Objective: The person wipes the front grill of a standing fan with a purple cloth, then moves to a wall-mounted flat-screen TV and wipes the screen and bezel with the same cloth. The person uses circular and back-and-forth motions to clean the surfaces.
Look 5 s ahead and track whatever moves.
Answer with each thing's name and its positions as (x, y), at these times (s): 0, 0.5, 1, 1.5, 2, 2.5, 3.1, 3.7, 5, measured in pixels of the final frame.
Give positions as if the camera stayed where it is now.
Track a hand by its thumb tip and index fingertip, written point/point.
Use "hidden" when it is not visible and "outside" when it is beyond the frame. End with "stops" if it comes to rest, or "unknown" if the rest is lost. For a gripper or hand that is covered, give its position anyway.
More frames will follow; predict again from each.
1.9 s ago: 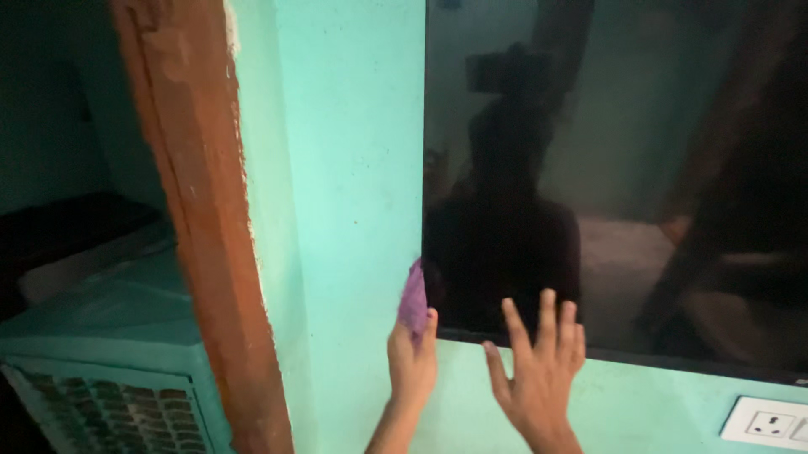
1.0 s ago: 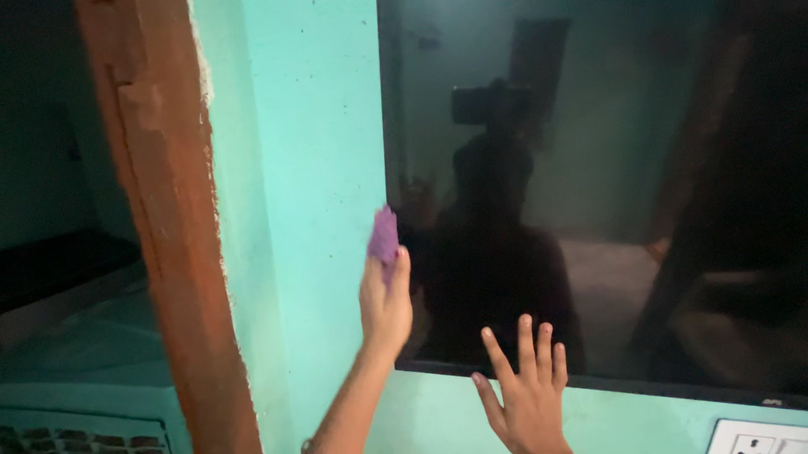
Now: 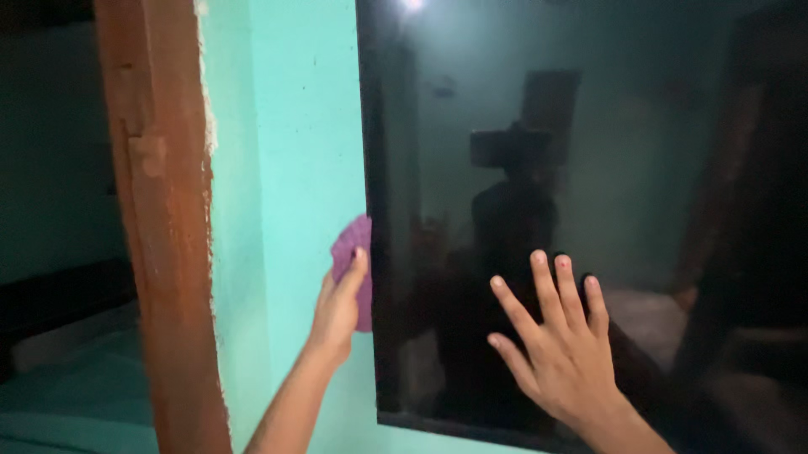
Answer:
purple cloth: (353, 261) (343, 223) (340, 132) (367, 87) (401, 157) (406, 307) hidden hidden (383, 302)
left hand: (360, 251)/(378, 247) (349, 227)/(375, 213) (349, 150)/(367, 172) (358, 98)/(406, 85) (381, 150)/(441, 152) (406, 253)/(450, 266) (410, 106)/(475, 130) (415, 35)/(485, 20) (390, 241)/(436, 275)
right hand: (494, 339)/(496, 283) (482, 321)/(485, 277) (440, 280)/(455, 239) (434, 265)/(464, 235) (427, 272)/(465, 231) (427, 274)/(469, 237) (426, 272)/(463, 235) (431, 277)/(465, 233) (425, 277)/(463, 237)

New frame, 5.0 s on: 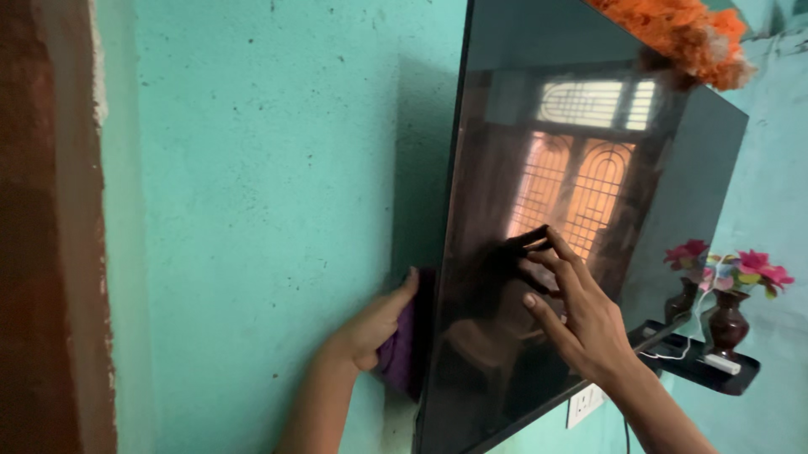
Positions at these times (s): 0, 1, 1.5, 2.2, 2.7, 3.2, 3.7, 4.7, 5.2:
purple cloth: (401, 343) outside outside outside outside outside outside (721, 250) (718, 239)
left hand: (414, 268)/(446, 295) outside outside (776, 432)/(720, 405) outside outside outside (776, 276)/(766, 263) (742, 256)/(744, 230)
right hand: (530, 296)/(535, 251) (541, 295)/(534, 249) (646, 228)/(670, 162) outside/(805, 449) outside outside outside (734, 245)/(710, 243) (724, 220)/(700, 219)

